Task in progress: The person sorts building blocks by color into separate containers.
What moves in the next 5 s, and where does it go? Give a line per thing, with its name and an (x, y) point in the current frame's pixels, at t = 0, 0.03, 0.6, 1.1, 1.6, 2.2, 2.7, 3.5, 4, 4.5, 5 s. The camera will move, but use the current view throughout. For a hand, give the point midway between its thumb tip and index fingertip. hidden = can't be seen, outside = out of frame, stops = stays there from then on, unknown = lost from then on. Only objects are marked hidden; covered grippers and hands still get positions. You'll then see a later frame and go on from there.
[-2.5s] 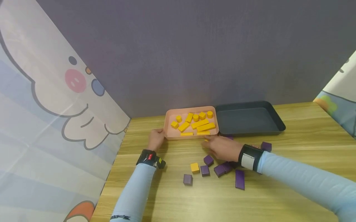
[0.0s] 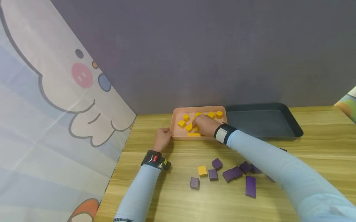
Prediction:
yellow cube: (202, 171) (202, 171) (202, 171) (202, 171) (202, 171) (202, 171) (202, 171) (199, 169) (198, 170) (194, 156) (186, 129)
right hand: (195, 130) (195, 130) (196, 131) (197, 130) (198, 129) (195, 139) (192, 180) (195, 180) (197, 179) (190, 162) (183, 134)

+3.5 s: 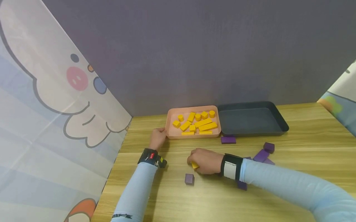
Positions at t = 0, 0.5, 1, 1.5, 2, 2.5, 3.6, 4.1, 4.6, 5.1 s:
yellow cube: (195, 165) (194, 165) (189, 151) (180, 126) (176, 130) (175, 131) (172, 129) stops
right hand: (192, 172) (193, 172) (186, 156) (178, 130) (173, 132) (173, 134) (174, 133) (197, 129) (228, 131) (242, 136)

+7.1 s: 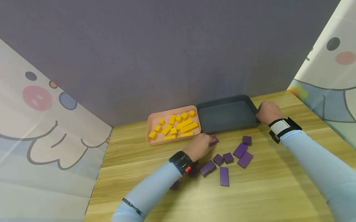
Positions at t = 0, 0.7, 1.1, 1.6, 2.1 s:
purple rectangular block: (213, 141) (214, 142) (215, 118) (217, 112) (217, 116)
left hand: (215, 146) (213, 147) (217, 121) stops

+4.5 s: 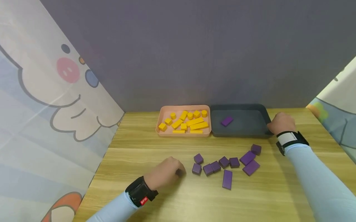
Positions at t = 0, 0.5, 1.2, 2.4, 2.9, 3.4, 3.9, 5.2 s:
purple cube: (179, 172) (184, 153) (215, 128) (235, 125) stops
left hand: (180, 178) (188, 158) (220, 130) (237, 126) (236, 125) (233, 123) (214, 134) (202, 166)

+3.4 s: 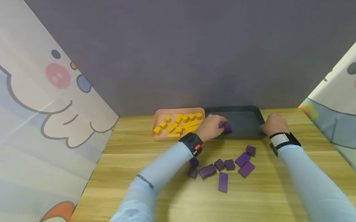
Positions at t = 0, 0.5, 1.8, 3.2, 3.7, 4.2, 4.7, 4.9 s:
purple cube: (194, 162) (194, 162) (194, 167) (206, 135) (215, 125) (220, 128) stops
left hand: (227, 125) (208, 137) (196, 169) (212, 137) (221, 127) (224, 129) stops

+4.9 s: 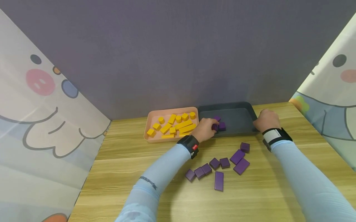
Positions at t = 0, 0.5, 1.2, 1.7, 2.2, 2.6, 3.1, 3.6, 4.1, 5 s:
purple cube: (190, 175) (190, 175) (190, 175) (190, 175) (190, 175) (190, 175) (192, 176) (191, 175) (188, 158) (220, 119)
left hand: (219, 129) (219, 129) (216, 127) (209, 132) (204, 157) (201, 175) (199, 181) (196, 182) (193, 163) (226, 120)

